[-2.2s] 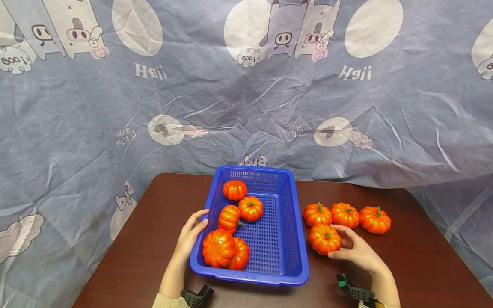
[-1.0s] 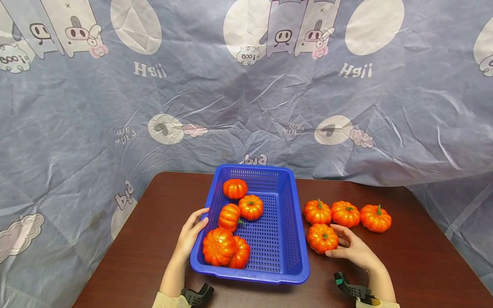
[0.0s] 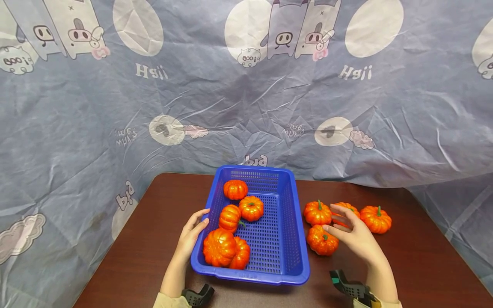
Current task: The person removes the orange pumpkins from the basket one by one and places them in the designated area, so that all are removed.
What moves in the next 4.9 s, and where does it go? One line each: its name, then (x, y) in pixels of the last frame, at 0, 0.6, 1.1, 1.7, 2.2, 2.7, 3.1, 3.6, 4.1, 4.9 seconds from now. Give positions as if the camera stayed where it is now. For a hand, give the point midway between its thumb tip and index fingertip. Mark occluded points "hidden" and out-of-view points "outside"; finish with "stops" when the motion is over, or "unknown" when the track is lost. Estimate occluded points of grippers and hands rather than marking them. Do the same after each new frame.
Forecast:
small orange pumpkin: (220, 248) (220, 248) (220, 248) (220, 248) (220, 248) (220, 248) (220, 247) (219, 247) (223, 237) (244, 224)
right hand: (333, 215) (308, 201) (282, 202) (254, 215) (240, 226) (233, 234) (231, 238) (232, 241) (235, 234) (255, 226)

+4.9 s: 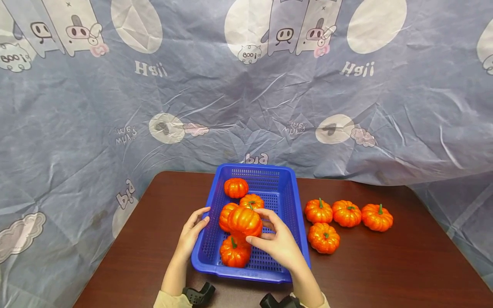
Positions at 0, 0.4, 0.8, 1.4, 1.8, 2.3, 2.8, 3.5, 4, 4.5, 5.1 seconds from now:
small orange pumpkin: (245, 222) (261, 219) (278, 217) (307, 215) (321, 215) (336, 217) (351, 224) (357, 236) stops
right hand: (255, 225) (272, 222) (290, 220) (320, 219) (335, 220) (352, 221) (361, 224) (366, 236) (366, 239) stops

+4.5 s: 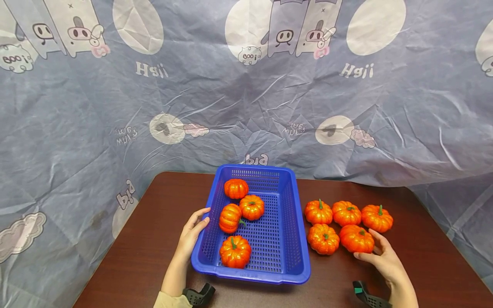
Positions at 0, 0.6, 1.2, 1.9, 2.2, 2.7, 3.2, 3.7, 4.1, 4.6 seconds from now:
right hand: (369, 242) (368, 242) (373, 237) (364, 221) (354, 214) (327, 209) (296, 209) (268, 213) (253, 221) (240, 229)

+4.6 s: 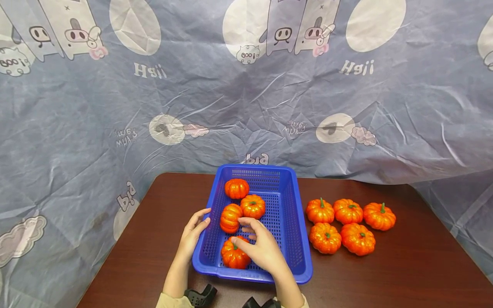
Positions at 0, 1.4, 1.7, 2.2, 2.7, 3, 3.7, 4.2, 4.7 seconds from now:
small orange pumpkin: (236, 253) (236, 253) (235, 254) (236, 252) (239, 253) (241, 249) (258, 235) (278, 221) (316, 220)
right hand: (240, 230) (235, 244) (235, 246) (237, 248) (245, 244) (246, 241) (266, 231) (292, 221) (331, 215)

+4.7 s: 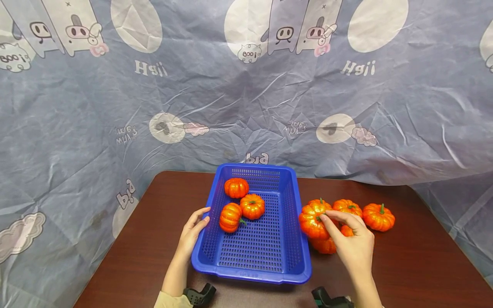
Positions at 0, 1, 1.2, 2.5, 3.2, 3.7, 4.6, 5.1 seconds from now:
small orange pumpkin: (316, 220) (373, 222) (381, 225) (390, 242) stops
right hand: (330, 216) (396, 217) (406, 219) (413, 232) (411, 234) (420, 237) (369, 185) (325, 170)

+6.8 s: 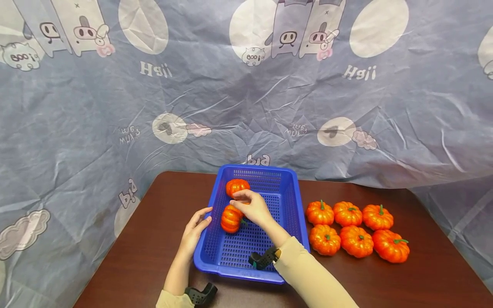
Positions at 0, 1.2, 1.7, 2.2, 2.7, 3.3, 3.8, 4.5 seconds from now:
small orange pumpkin: (232, 219) (230, 221) (229, 221) (227, 217) (228, 210) (234, 197) (256, 194) (296, 208)
right hand: (238, 200) (234, 217) (234, 218) (232, 213) (234, 205) (242, 192) (265, 189) (305, 203)

